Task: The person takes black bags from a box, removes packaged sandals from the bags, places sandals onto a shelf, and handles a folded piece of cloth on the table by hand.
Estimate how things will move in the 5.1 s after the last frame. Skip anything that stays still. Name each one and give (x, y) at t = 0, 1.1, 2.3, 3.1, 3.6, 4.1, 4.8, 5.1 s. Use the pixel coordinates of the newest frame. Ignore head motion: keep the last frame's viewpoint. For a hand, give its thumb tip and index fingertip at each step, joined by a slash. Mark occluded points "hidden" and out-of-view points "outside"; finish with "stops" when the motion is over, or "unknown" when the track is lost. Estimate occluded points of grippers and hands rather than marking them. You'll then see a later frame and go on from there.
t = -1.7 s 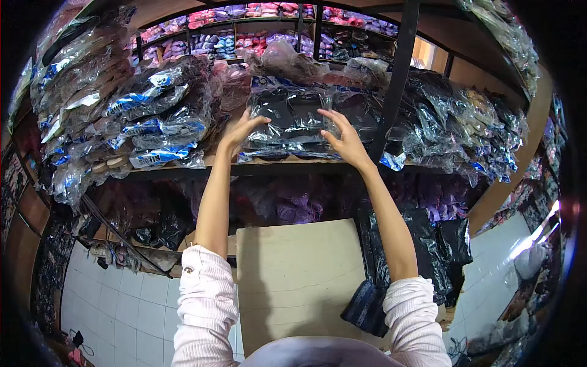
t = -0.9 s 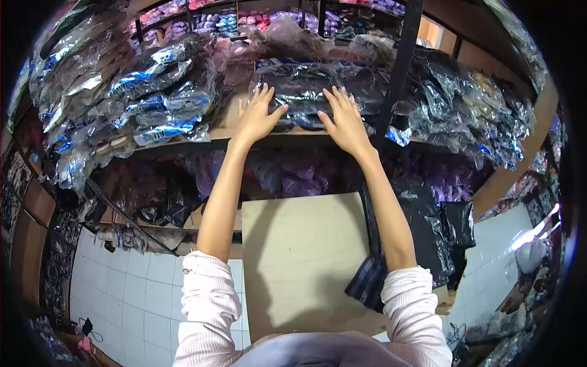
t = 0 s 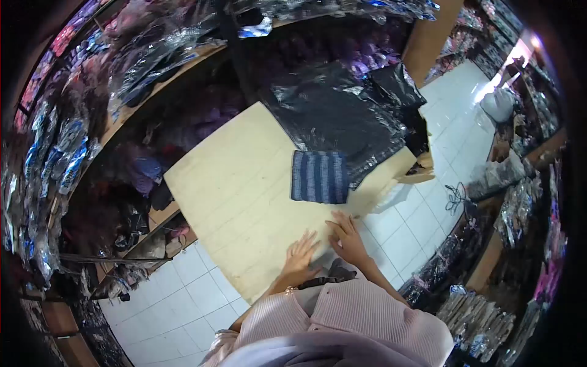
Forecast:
folded blue striped cloth: (319, 177) (333, 169) (357, 125) stops
left hand: (318, 269)/(322, 243) (354, 179)/(344, 167) (270, 93)/(257, 92) (272, 96)/(259, 88) (288, 126)/(276, 124) (305, 145)/(300, 150) (293, 151)/(289, 160) (312, 141)/(301, 143)
right hand: (331, 239)/(327, 224) (392, 176)/(391, 161) (339, 65)/(333, 61) (321, 66)/(317, 58) (363, 89)/(364, 85) (376, 99)/(378, 99) (375, 102)/(375, 99) (376, 102)/(370, 96)

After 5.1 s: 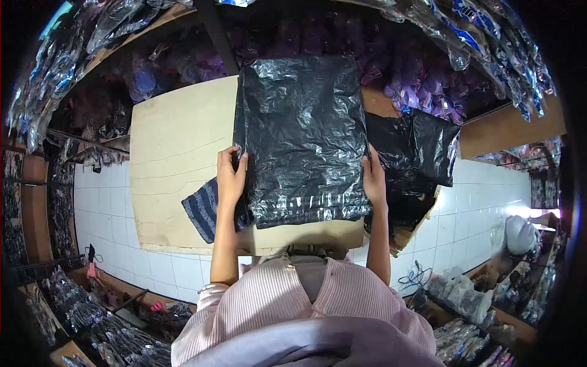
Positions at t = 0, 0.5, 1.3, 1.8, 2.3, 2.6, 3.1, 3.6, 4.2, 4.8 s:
left hand: (244, 155)/(236, 149) (254, 162)/(244, 160) (254, 163)/(251, 166) (246, 159)/(233, 146) (257, 143)/(243, 131) (251, 139)/(240, 135) (248, 138)/(237, 126) (246, 153)/(230, 139) (294, 163)/(280, 137) (287, 169)/(271, 139)
right hand: (365, 156)/(367, 143) (369, 159)/(373, 143) (371, 159)/(370, 151) (365, 159)/(368, 154) (360, 159)/(366, 151) (365, 158)/(369, 147) (365, 154)/(366, 140) (362, 160)/(369, 148) (335, 164)/(344, 142) (336, 171)/(346, 152)

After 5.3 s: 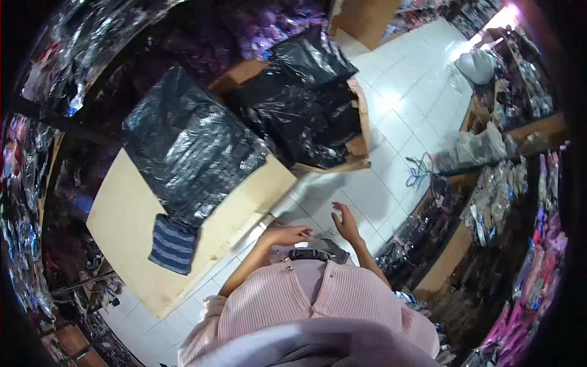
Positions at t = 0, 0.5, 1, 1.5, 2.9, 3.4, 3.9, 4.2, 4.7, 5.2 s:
flat black plastic bag: (273, 110) (273, 110) (273, 110) (280, 118) (354, 113) (327, 111) (189, 146) (167, 138) (174, 140) (172, 138)
left hand: (310, 239)/(309, 229) (315, 242)/(308, 236) (316, 197)/(299, 187) (295, 154)/(277, 160) (304, 116)/(319, 103) (299, 140)/(277, 110) (147, 182)/(125, 157) (131, 165)/(116, 146) (138, 162)/(125, 147) (138, 162)/(125, 152)
right hand: (332, 215)/(334, 204) (369, 261)/(367, 260) (371, 227)/(368, 226) (326, 171)/(323, 172) (397, 100)/(380, 91) (380, 85)/(366, 86) (244, 79)/(239, 82) (191, 83)/(190, 82) (196, 92)/(189, 85) (193, 91)/(186, 81)

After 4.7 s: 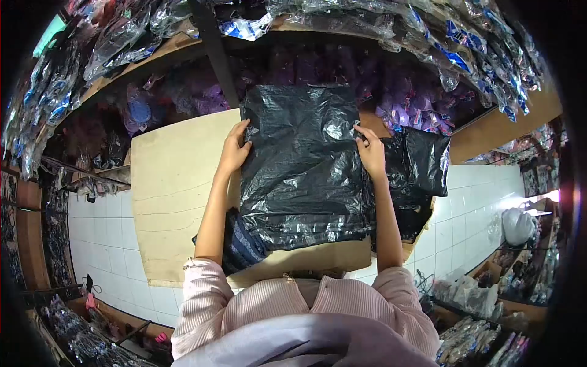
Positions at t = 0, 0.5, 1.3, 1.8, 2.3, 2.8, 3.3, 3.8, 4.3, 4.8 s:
left hand: (250, 143)/(249, 119) (251, 144)/(244, 121) (272, 109)/(257, 93) (256, 152)/(242, 136) (279, 177)/(272, 157) (352, 297)/(352, 290) (334, 298)/(329, 288) (360, 277)/(355, 269) (393, 248)/(390, 239) (389, 234)/(380, 228)
right hand: (358, 139)/(357, 126) (355, 133)/(355, 118) (328, 101)/(333, 86) (354, 136)/(359, 129) (370, 183)/(378, 167) (368, 299)/(369, 295) (369, 329)/(366, 328) (397, 294)/(394, 291) (412, 244)/(412, 239) (408, 227)/(404, 230)

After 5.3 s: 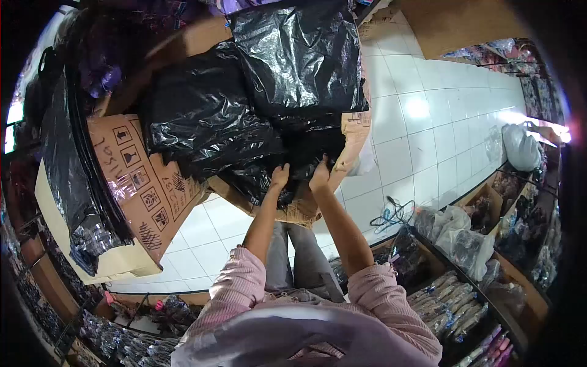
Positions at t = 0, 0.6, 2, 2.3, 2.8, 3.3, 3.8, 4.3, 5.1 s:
filled black plastic bag: (306, 151) (307, 157) (248, 241) (225, 229) (161, 260) (126, 301) (119, 277) (74, 249) (55, 155)
left hand: (289, 163)/(283, 165) (284, 191)/(285, 185) (236, 239)/(245, 225) (214, 227)/(221, 220) (166, 262)/(167, 264) (115, 316)/(113, 309) (115, 284)/(118, 280) (75, 278)/(66, 252) (43, 190)/(44, 171)
right hand: (324, 156)/(321, 161) (319, 162)/(329, 159) (291, 351)/(284, 349) (324, 307)/(335, 243) (210, 321)/(195, 286) (167, 323)/(152, 294) (130, 307)/(127, 285) (83, 266)/(77, 240) (54, 154)/(62, 114)

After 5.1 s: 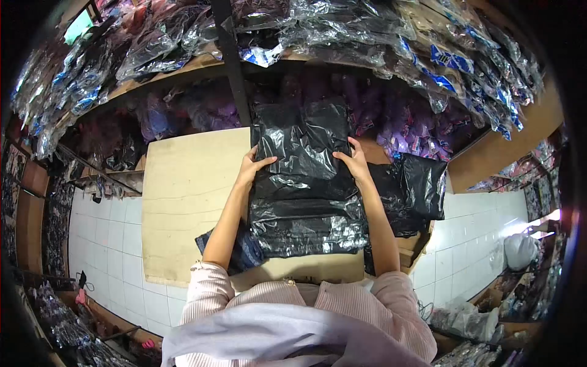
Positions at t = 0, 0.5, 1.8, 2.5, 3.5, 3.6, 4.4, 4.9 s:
filled black plastic bag: (303, 151) (304, 153) (307, 161) (306, 159) (305, 173) (305, 173) (311, 163) (309, 170)
left hand: (276, 160)/(270, 147) (258, 122)/(254, 111) (294, 111)/(290, 100) (293, 196)/(284, 154) (293, 184)/(298, 174) (296, 192)/(301, 184) (288, 119)/(277, 109) (290, 126)/(280, 119)
right hand: (333, 154)/(346, 139) (342, 127)/(350, 118) (316, 110)/(320, 101) (342, 175)/(362, 149) (324, 216)/(325, 211) (310, 220)/(311, 209) (299, 210)/(308, 199) (299, 233)/(305, 212)

